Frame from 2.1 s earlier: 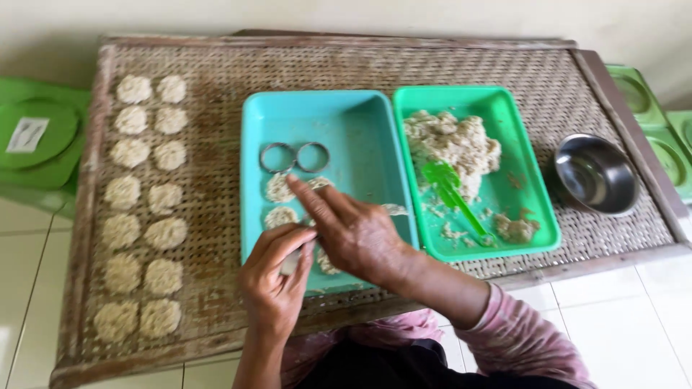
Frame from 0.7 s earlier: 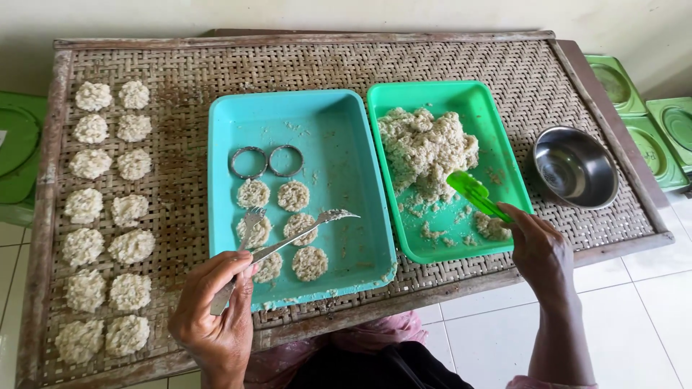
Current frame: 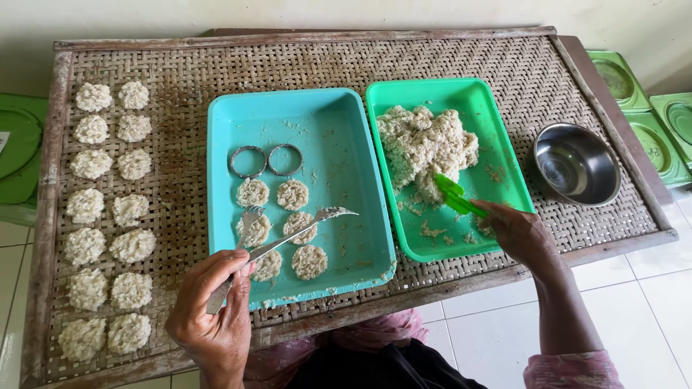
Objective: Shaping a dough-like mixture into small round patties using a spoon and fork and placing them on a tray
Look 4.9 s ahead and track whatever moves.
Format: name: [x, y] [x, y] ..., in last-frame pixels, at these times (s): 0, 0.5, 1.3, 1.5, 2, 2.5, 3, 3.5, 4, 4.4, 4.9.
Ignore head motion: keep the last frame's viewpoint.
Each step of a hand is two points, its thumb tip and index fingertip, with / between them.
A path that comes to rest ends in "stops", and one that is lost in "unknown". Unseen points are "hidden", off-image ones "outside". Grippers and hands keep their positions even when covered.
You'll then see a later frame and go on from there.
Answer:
green plastic spatula: [467, 205] [461, 201] [277, 159] [275, 157] [274, 154] [296, 157] [448, 143] [491, 177] [472, 187] [466, 209] [380, 152]
metal fork: [288, 238] [256, 238] [229, 195] [224, 186] [211, 165] [199, 167] [206, 186] [227, 181] [236, 179] [233, 184] [224, 177]
metal fork: [240, 246] [207, 248] [161, 149] [162, 151] [170, 167] [166, 175] [174, 194] [190, 190] [202, 186] [201, 190] [188, 188]
small portion of dough: hidden [416, 178] [250, 152] [250, 151] [245, 156] stops
small portion of dough: hidden hidden hidden hidden hidden hidden hidden hidden [437, 185] [428, 200] [338, 150]
left hand: [247, 269]/[239, 257] [219, 269]/[207, 255] [201, 172]/[203, 158] [200, 171]/[201, 159] [202, 188]/[202, 173] [189, 184]/[187, 171] [202, 209]/[193, 187] [211, 200]/[208, 186] [222, 198]/[220, 183] [223, 204]/[220, 187] [211, 195]/[204, 181]
right hand: [487, 225]/[477, 203] [488, 218]/[474, 194] [310, 164]/[287, 152] [308, 162]/[286, 150] [301, 157]/[283, 146] [329, 161]/[306, 147] [476, 166]/[460, 137] [513, 185]/[505, 177] [503, 201]/[477, 181] [485, 219]/[468, 201] [415, 161]/[388, 141]

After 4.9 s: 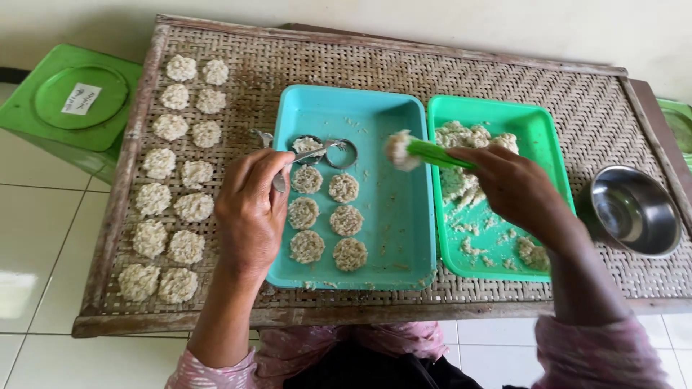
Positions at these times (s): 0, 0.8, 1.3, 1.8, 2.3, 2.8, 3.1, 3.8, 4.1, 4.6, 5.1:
green plastic spatula: [443, 158] [375, 141] [368, 146] [484, 160] [499, 211] stops
metal fork: [304, 156] [298, 143] [301, 156] [302, 151] [346, 166] [300, 159] [307, 149] stops
metal fork: [272, 160] [273, 154] [278, 159] [279, 156] [318, 152] [369, 141] [410, 122] [377, 137] [370, 147] [375, 148] [381, 147]
small portion of dough: [401, 150] [345, 144] [336, 150] stops
left hand: [289, 170]/[288, 155] [284, 159]/[289, 146] [291, 167]/[294, 153] [295, 167]/[293, 147] [330, 180]/[343, 164] [312, 156]/[313, 127] [315, 151]/[316, 137] [317, 152]/[320, 145] stops
right hand: [475, 173]/[453, 149] [410, 146]/[384, 139] [394, 156]/[372, 140] [514, 185]/[509, 148] [428, 190]/[420, 168] [373, 153]/[364, 141] [411, 126]/[411, 121] [385, 134]/[378, 129] [374, 145]/[367, 139] [384, 145]/[377, 138] [392, 144]/[384, 141]

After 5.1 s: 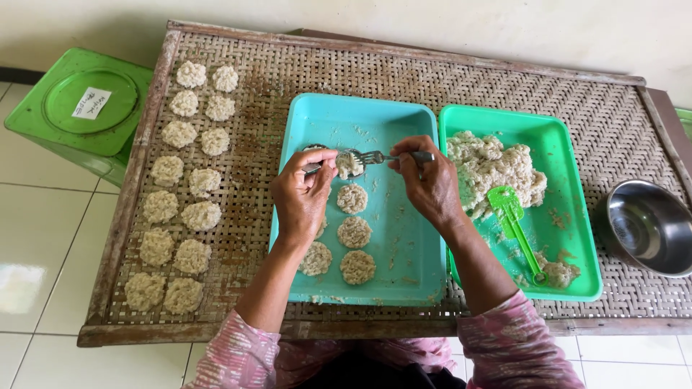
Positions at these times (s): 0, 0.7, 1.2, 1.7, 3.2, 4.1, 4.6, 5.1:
metal fork: [323, 163] [321, 163] [314, 163] [300, 168] [317, 173] [310, 174] [292, 179] [295, 178]
metal fork: [395, 158] [391, 151] [388, 148] [380, 142] [400, 152] [394, 154] [377, 151] [375, 153]
left hand: [332, 160]/[334, 152] [326, 161]/[328, 153] [319, 161]/[320, 150] [311, 165]/[312, 156] [332, 170]/[333, 160] [320, 171]/[321, 158] [302, 175]/[301, 164] [306, 177]/[305, 166]
right hand: [406, 156]/[397, 152] [399, 150]/[390, 148] [394, 149]/[386, 148] [385, 143]/[377, 144] [411, 151]/[401, 151] [403, 151]/[391, 151] [392, 148]/[381, 148] [385, 148]/[376, 150]

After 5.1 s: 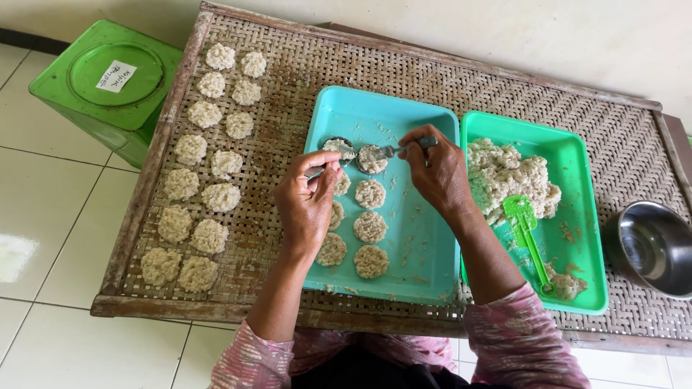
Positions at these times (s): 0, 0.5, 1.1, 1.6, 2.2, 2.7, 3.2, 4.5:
metal fork: [325, 164] [335, 164] [310, 154] [311, 168] [314, 167] [290, 156] [295, 158] [297, 155]
metal fork: [402, 148] [413, 153] [404, 141] [376, 142] [375, 141] [357, 137] [356, 141] [377, 132]
left hand: [336, 164]/[337, 153] [346, 165]/[348, 156] [318, 153]/[317, 141] [322, 163]/[321, 151] [325, 166]/[326, 156] [297, 159]/[294, 148] [302, 158]/[302, 150] [309, 153]/[307, 142]
right hand: [412, 144]/[404, 145] [423, 148]/[413, 148] [419, 138]/[408, 138] [390, 138]/[377, 139] [386, 139]/[374, 136] [371, 134]/[362, 133] [370, 139]/[360, 137] [390, 130]/[380, 129]

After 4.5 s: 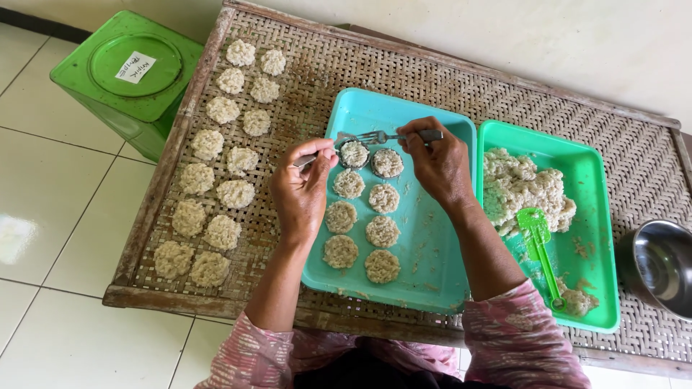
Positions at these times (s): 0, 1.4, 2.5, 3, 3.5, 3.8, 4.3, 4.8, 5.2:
metal fork: [318, 155] [304, 158] [328, 162] [327, 161] [333, 173] [341, 190] [345, 195] [269, 201] [272, 204]
metal fork: [397, 136] [378, 144] [388, 145] [391, 147] [426, 158] [442, 174] [372, 200] [276, 218] [281, 219]
left hand: [329, 153]/[329, 142] [314, 156]/[313, 146] [332, 162]/[336, 154] [335, 161]/[337, 152] [344, 172]/[347, 162] [353, 189]/[355, 178] [378, 193]/[374, 172] [284, 207]/[273, 190] [287, 216]/[281, 195]
right hand: [410, 135]/[400, 133] [388, 142]/[377, 141] [401, 144]/[392, 142] [403, 145]/[395, 143] [431, 157]/[422, 155] [452, 174]/[443, 169] [374, 212]/[355, 190] [380, 140]/[363, 128] [370, 140]/[349, 124]

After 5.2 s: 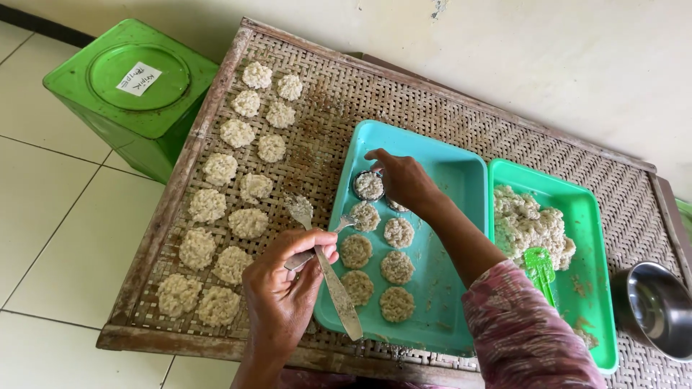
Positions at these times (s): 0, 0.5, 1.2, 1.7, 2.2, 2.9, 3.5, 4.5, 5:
metal fork: [316, 247] [314, 244] [316, 246] [314, 248] [317, 249] [327, 262] [330, 265] [325, 264] [320, 264]
metal fork: [324, 265] [318, 266] [319, 268] [318, 272] [320, 274] [329, 287] [332, 291] [328, 289] [325, 290]
metal ring mold: [369, 186] [370, 188] [379, 176] [379, 155] stops
metal ring mold: [397, 202] [397, 202] [397, 202] [397, 202] [397, 202] [402, 195] [402, 195] [419, 185] [420, 165]
left hand: [329, 260]/[327, 239] [323, 261]/[323, 240] [324, 264]/[324, 242] [324, 266]/[322, 244] [325, 267]/[324, 246] [332, 282]/[334, 260] [338, 286]/[336, 264] [332, 283]/[333, 261] [327, 282]/[328, 260]
right hand: [389, 174]/[369, 156] [390, 171]/[370, 157] [388, 167]/[383, 156] [402, 153]/[399, 151] [403, 160]/[395, 147] [390, 209]/[393, 163] [394, 208]/[395, 160] [413, 192]/[414, 164] [410, 165]/[430, 154]

